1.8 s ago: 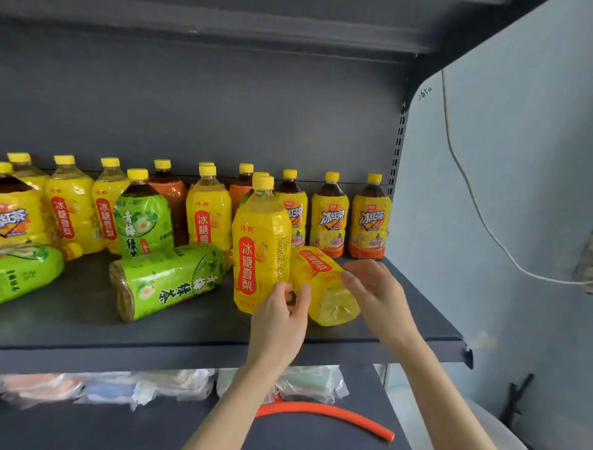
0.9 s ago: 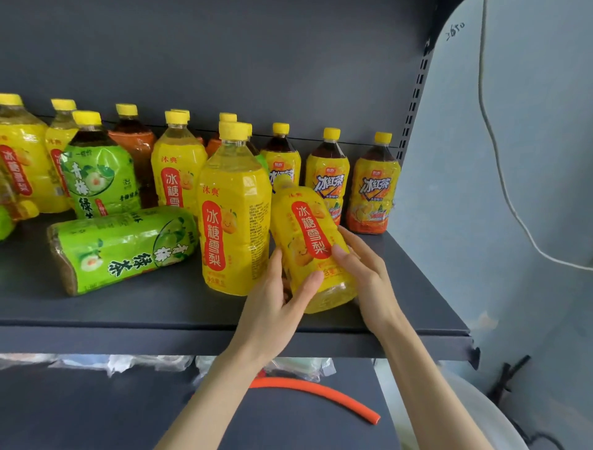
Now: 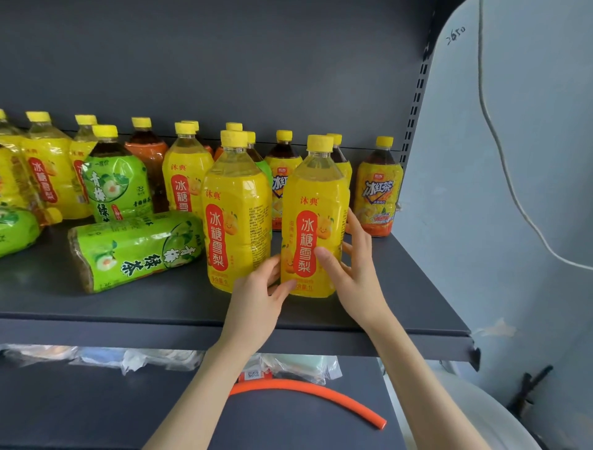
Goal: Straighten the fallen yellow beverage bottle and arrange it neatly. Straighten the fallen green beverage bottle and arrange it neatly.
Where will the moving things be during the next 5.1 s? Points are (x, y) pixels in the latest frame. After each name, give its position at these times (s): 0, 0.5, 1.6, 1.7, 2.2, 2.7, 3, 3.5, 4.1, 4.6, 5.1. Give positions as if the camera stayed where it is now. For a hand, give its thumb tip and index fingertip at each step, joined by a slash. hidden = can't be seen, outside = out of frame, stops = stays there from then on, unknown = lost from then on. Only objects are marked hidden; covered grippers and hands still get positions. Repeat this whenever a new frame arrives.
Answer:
green plum tea bottle: (139, 249) (139, 249) (137, 243) (145, 244) (120, 244) (133, 214) (137, 212) (140, 210) stops
green plum tea bottle: (17, 229) (17, 229) (17, 229) (17, 229) (17, 229) (17, 229) (17, 229) (17, 229) (17, 229) (37, 248) (38, 251)
left hand: (298, 282)/(292, 251) (285, 279)/(285, 271) (112, 240)/(104, 215) (113, 239)/(107, 217) (68, 232)/(73, 226) (98, 259)/(119, 239) (118, 260)/(121, 232) (115, 251)/(121, 229) outside outside outside
right hand: (318, 246)/(342, 205) (323, 247)/(340, 222) (148, 239)/(169, 240) (156, 236)/(185, 239) (118, 229)/(181, 219) (109, 211)/(154, 165) (115, 215)/(148, 167) (120, 218)/(149, 169) (23, 231)/(18, 230) outside outside

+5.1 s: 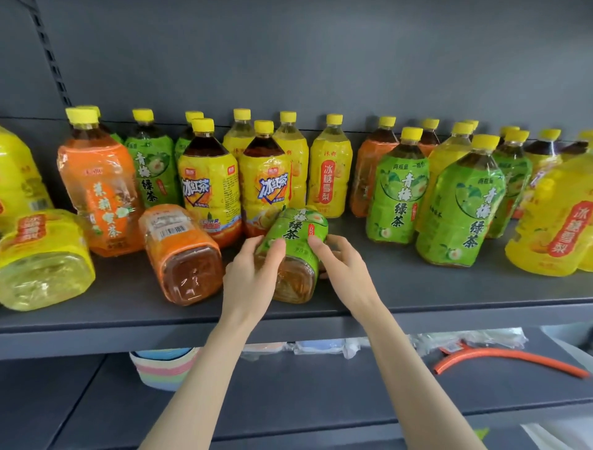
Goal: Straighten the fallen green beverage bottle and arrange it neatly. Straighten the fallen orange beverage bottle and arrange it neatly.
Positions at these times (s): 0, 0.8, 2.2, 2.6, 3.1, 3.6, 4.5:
green plum tea bottle: (293, 251) (319, 214) (325, 207) stops
orange jasmine tea bottle: (181, 253) (181, 253) (181, 253) (190, 250) (192, 253) (185, 229) (194, 213)
left hand: (279, 236)/(277, 232) (312, 264)/(294, 241) (241, 278)/(242, 275) (148, 247)/(138, 247) (155, 230)/(155, 228) (147, 242)/(130, 198) (170, 242)/(147, 196)
right hand: (308, 236)/(316, 234) (327, 233)/(345, 195) (304, 255)/(298, 258) (198, 241)/(205, 239) (173, 238)/(173, 237) (190, 259)/(198, 228) (193, 269)/(216, 220)

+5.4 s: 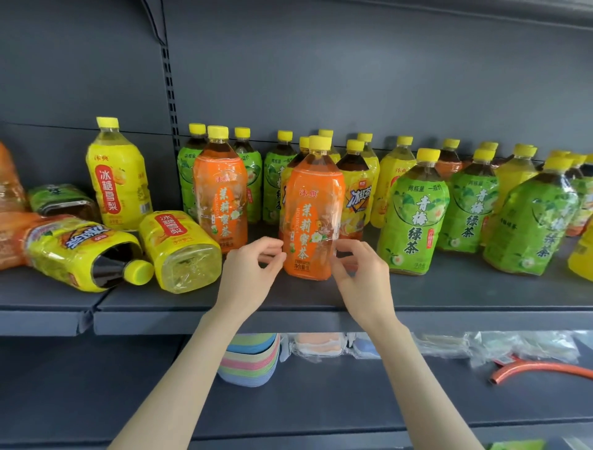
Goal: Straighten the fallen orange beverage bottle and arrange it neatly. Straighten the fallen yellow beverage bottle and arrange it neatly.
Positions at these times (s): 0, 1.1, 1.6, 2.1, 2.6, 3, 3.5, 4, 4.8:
yellow pear drink bottle: (180, 250) (188, 252) (174, 230) (185, 211) stops
yellow-label iced tea bottle: (79, 252) (79, 252) (79, 252) (79, 252) (79, 252) (79, 252) (105, 255) (80, 255) (81, 214)
left hand: (284, 251)/(284, 235) (168, 210)/(145, 206) (159, 209)/(136, 173) (170, 221)/(152, 157) (169, 220)/(144, 157) (102, 238)/(102, 222) (49, 236)/(68, 214) (29, 249)/(59, 204) (53, 243)/(64, 223)
right hand: (331, 253)/(331, 241) (181, 234)/(202, 230) (180, 248)/(194, 222) (177, 263)/(206, 210) (178, 258)/(217, 210) (169, 263)/(170, 254) (75, 249)/(128, 236) (41, 274)/(84, 235) (46, 172)/(60, 147)

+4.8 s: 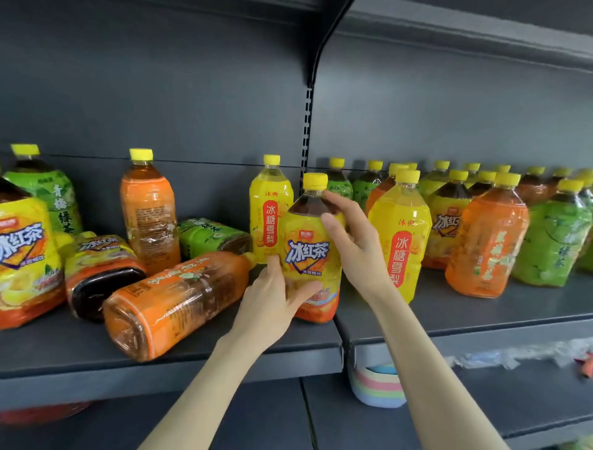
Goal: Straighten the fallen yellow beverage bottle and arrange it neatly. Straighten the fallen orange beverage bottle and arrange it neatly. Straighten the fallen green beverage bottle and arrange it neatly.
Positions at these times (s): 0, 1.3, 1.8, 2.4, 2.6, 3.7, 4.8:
yellow-label iced tea bottle: (310, 252) (298, 220) stops
orange jasmine tea bottle: (178, 302) (178, 302) (188, 305) (191, 285) (223, 269) (268, 239) (271, 237)
left hand: (320, 283)/(287, 262) (226, 270)/(217, 263) (193, 265)/(170, 292) (171, 278)/(178, 253) (208, 282)/(208, 246) (259, 267)/(247, 237) (147, 270)/(139, 267)
right hand: (322, 217)/(323, 192) (288, 264)/(286, 256) (229, 260)/(242, 278) (219, 250)/(236, 226) (246, 246)/(271, 208) (280, 242)/(302, 211) (200, 246)/(216, 224)

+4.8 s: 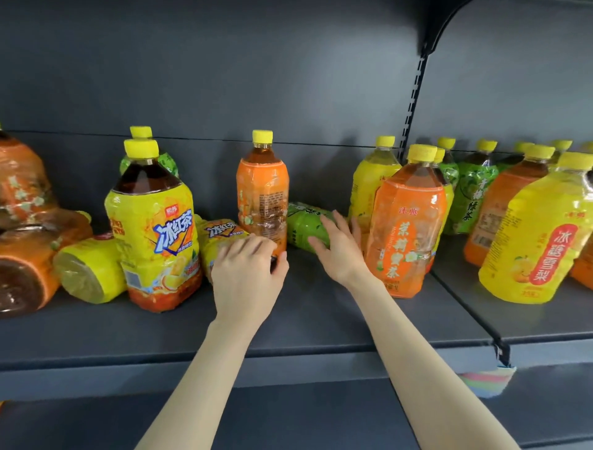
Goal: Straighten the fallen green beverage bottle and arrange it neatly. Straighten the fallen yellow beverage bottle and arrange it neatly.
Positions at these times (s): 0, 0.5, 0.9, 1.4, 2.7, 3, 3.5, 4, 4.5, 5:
green plum tea bottle: (310, 227) (311, 235) (319, 255) (324, 271) (329, 231) stops
yellow-label iced tea bottle: (221, 241) (221, 241) (221, 241) (221, 241) (221, 241) (221, 241) (236, 261) (231, 285) (229, 256) (246, 239)
left hand: (279, 257)/(271, 255) (274, 249)/(272, 253) (270, 250)/(268, 249) (309, 261)/(301, 288) (308, 285)/(298, 264) (236, 286)/(224, 284) (219, 266)/(208, 255) (202, 273)/(204, 284) (216, 312)/(202, 263) (228, 299)/(216, 254)
right hand: (315, 233)/(325, 210) (301, 238)/(311, 221) (303, 265)/(317, 242) (344, 261)/(331, 283) (341, 287)/(354, 260) (310, 286)/(308, 280) (255, 255)/(263, 245) (242, 260)/(233, 275) (250, 280)/(257, 240) (250, 280)/(270, 240)

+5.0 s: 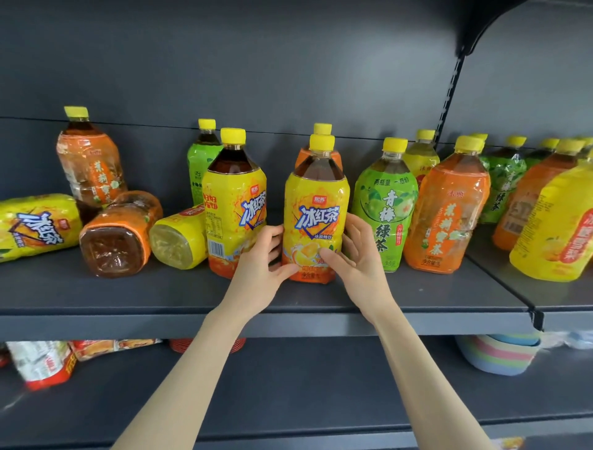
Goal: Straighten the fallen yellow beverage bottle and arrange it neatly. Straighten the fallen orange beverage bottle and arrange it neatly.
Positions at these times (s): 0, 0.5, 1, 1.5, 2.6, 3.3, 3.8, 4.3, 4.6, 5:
yellow pear drink bottle: (180, 238) (180, 238) (180, 238) (192, 227) (164, 258) (164, 213) (174, 208) stops
left hand: (301, 266)/(290, 227) (296, 257)/(285, 229) (212, 260)/(214, 258) (194, 219)/(180, 202) (132, 234)/(155, 250) (161, 274)/(147, 229) (165, 258)/(158, 230) (133, 263)/(136, 259) (69, 244)/(71, 242) (81, 209)/(97, 226)
right hand: (320, 250)/(337, 217) (320, 245)/(342, 211) (270, 257)/(272, 249) (223, 231)/(269, 208) (176, 236)/(200, 238) (177, 250)/(192, 213) (170, 239)/(208, 202) (180, 250)/(191, 235) (112, 246)/(119, 236) (90, 204)/(141, 195)

